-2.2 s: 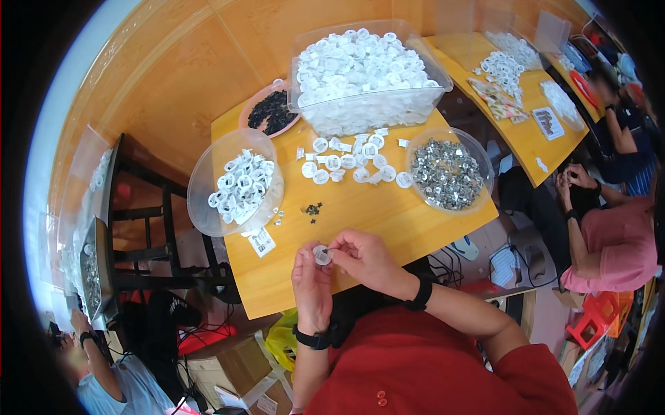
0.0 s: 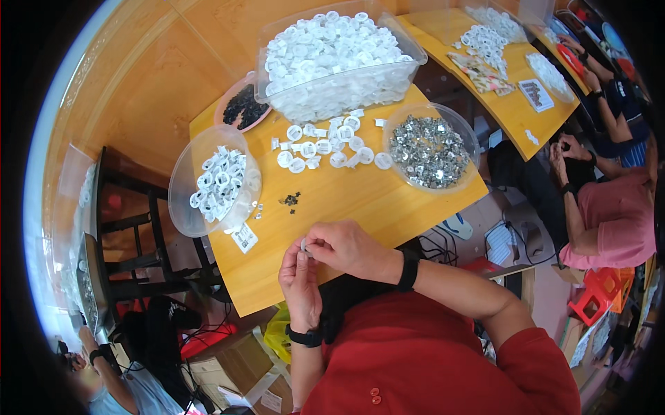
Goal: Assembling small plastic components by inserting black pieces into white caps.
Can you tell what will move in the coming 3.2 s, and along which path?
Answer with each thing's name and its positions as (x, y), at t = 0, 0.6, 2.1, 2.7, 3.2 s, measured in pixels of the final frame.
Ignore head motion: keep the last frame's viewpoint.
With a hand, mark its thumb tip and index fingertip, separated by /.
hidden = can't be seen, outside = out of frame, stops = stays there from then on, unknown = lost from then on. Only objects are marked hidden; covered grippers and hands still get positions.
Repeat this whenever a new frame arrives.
left hand: (301, 251)/(304, 239) (303, 252)/(306, 238) (298, 251)/(300, 244) (314, 251)/(311, 234) (321, 252)/(314, 235)

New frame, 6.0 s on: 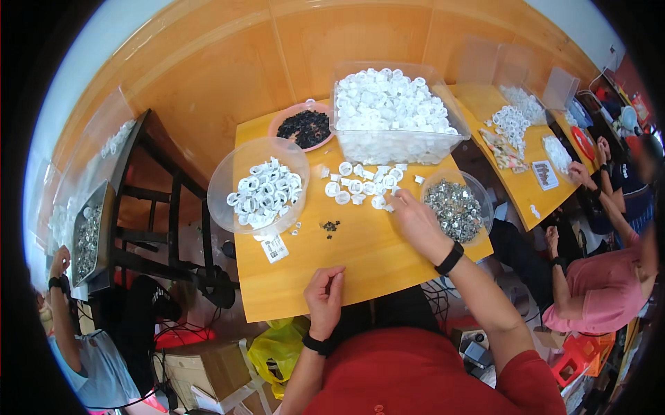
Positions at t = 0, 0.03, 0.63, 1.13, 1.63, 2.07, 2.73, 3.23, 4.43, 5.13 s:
white plastic cap: (389, 207) (388, 206) (344, 260) (334, 268) (323, 272) (311, 278) (306, 279) (309, 285) (315, 289) (314, 279)
small silver metal clip: hidden hidden hidden hidden hidden (297, 233) (297, 233) (301, 243) (350, 261) (363, 263)
left hand: (339, 274)/(342, 270) (340, 274)/(342, 269) (342, 270)/(343, 255) (326, 274)/(328, 258) (309, 272)/(322, 265) (296, 277)/(311, 271) (291, 278)/(303, 272) (295, 278)/(306, 273) (328, 274)/(326, 273) (324, 269)/(331, 268)
right hand: (400, 210)/(394, 201) (399, 210)/(394, 203) (354, 272)/(350, 264) (349, 273)/(347, 265) (354, 263)/(355, 258) (318, 245)/(306, 234) (336, 258)/(328, 248) (310, 244)/(312, 244) (347, 277)/(342, 266) (343, 271)/(345, 267)

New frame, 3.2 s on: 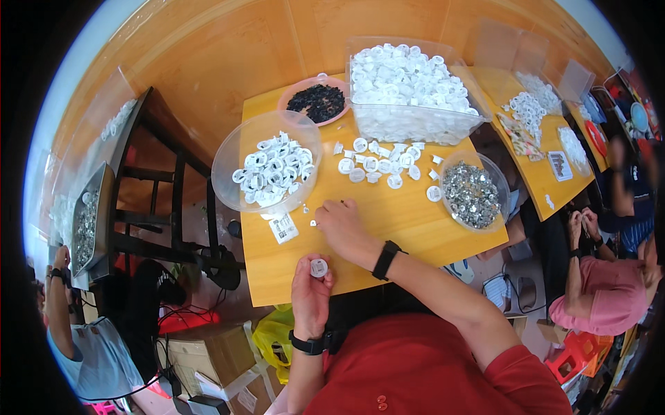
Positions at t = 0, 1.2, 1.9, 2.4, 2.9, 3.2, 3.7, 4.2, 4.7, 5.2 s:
white plastic cap: (318, 268) (327, 272) (327, 261) (327, 261) (342, 261) (343, 261) (347, 259) (351, 251) stops
small silver metal clip: (313, 223) (372, 245) (386, 247) hidden hidden hidden hidden hidden hidden hidden
left hand: (304, 261)/(315, 255) (339, 257)/(338, 255) (336, 252)/(343, 250) (334, 252)/(341, 253) (327, 254)/(339, 239) (329, 254)/(337, 238) (330, 250)/(334, 238) (341, 253)/(347, 241) (348, 253)/(353, 243) (339, 253)/(341, 243)
right hand: (320, 224)/(322, 224) (360, 260)/(355, 249) (356, 254)/(357, 249) (360, 256)/(360, 253) (358, 265)/(358, 262) (360, 270)/(355, 264) (364, 256)/(364, 249) (362, 250)/(360, 251) (364, 253)/(365, 251) (363, 258)/(364, 255)

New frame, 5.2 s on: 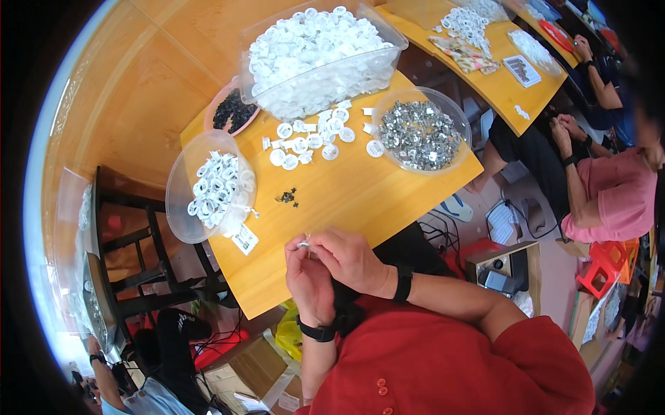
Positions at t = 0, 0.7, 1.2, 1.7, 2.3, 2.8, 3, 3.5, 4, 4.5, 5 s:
white plastic cap: (304, 244) (306, 245) (305, 250) (299, 254) (289, 256) (296, 257) (275, 270) (278, 266) (295, 263) (314, 260) (337, 257)
left hand: (298, 246)/(298, 236) (309, 246)/(306, 236) (309, 249)/(304, 236) (292, 251)/(295, 237) (287, 243)/(291, 235) (294, 242)/(295, 237) (269, 261)/(275, 256) (269, 258)/(278, 254) (305, 197)/(294, 187) (293, 194)/(290, 196) (342, 243)/(358, 242)
right hand: (318, 245)/(318, 242) (320, 250)/(318, 246) (317, 246)/(314, 242) (305, 203)/(301, 200) (310, 203)/(310, 201) (320, 220)/(322, 219) (356, 277)/(353, 270) (343, 314)/(333, 303) (359, 312)/(342, 294) (374, 304)/(361, 286) (373, 243)/(360, 231)

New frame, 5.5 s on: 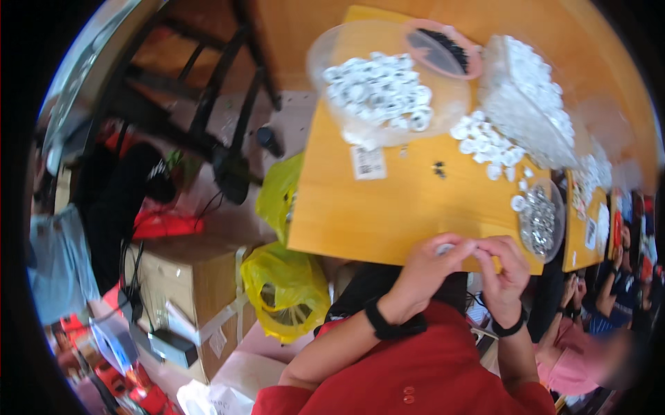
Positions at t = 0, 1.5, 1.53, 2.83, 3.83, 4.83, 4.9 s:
white plastic cap: (445, 248) (468, 247) (468, 247) (468, 239) (453, 229) (455, 206) (455, 212)
small black insert: hidden (474, 248) (473, 248) hidden (453, 229) hidden hidden
left hand: (470, 243)/(471, 247) (457, 233)/(466, 230) (456, 233)/(466, 230) (457, 241)/(459, 230) (442, 227)/(445, 219) (448, 217)/(448, 203) (450, 219)/(449, 204)
right hand: (478, 250)/(480, 243) (479, 257)/(477, 255) (479, 256)/(478, 254) (479, 252)/(481, 250) (461, 246)/(460, 232) (463, 206)/(451, 200) (465, 211)/(451, 204)

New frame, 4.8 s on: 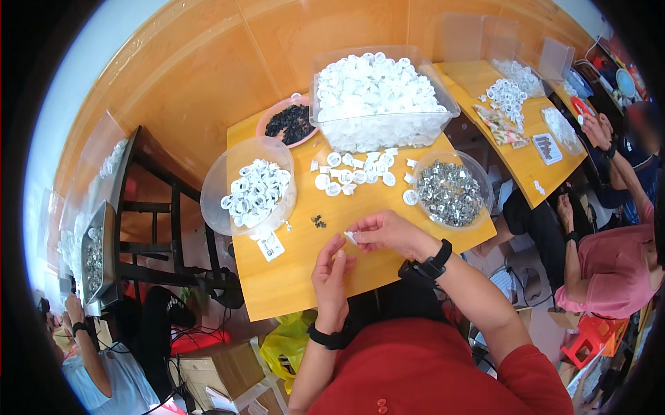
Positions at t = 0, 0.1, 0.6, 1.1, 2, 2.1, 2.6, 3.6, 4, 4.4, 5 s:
white plastic cap: (351, 238) (350, 243) (336, 256) (339, 257) (301, 272) (303, 273) (321, 277) (327, 268) stops
left hand: (342, 251)/(341, 239) (343, 251)/(341, 240) (332, 260)/(326, 250) (331, 266)/(331, 255) (292, 276)/(293, 261) (293, 274)/(294, 261) (322, 267)/(325, 266) (314, 271)/(323, 253) (319, 272)/(322, 252) stops
right hand: (354, 235)/(350, 234) (354, 238)/(347, 238) (346, 255)/(343, 252) (345, 253)/(342, 253) (313, 244)/(315, 245) (318, 246)/(319, 247) (332, 263)/(327, 261) (341, 271)/(346, 267) (344, 272)/(347, 269) (343, 275)/(343, 271) (337, 268)/(342, 264)

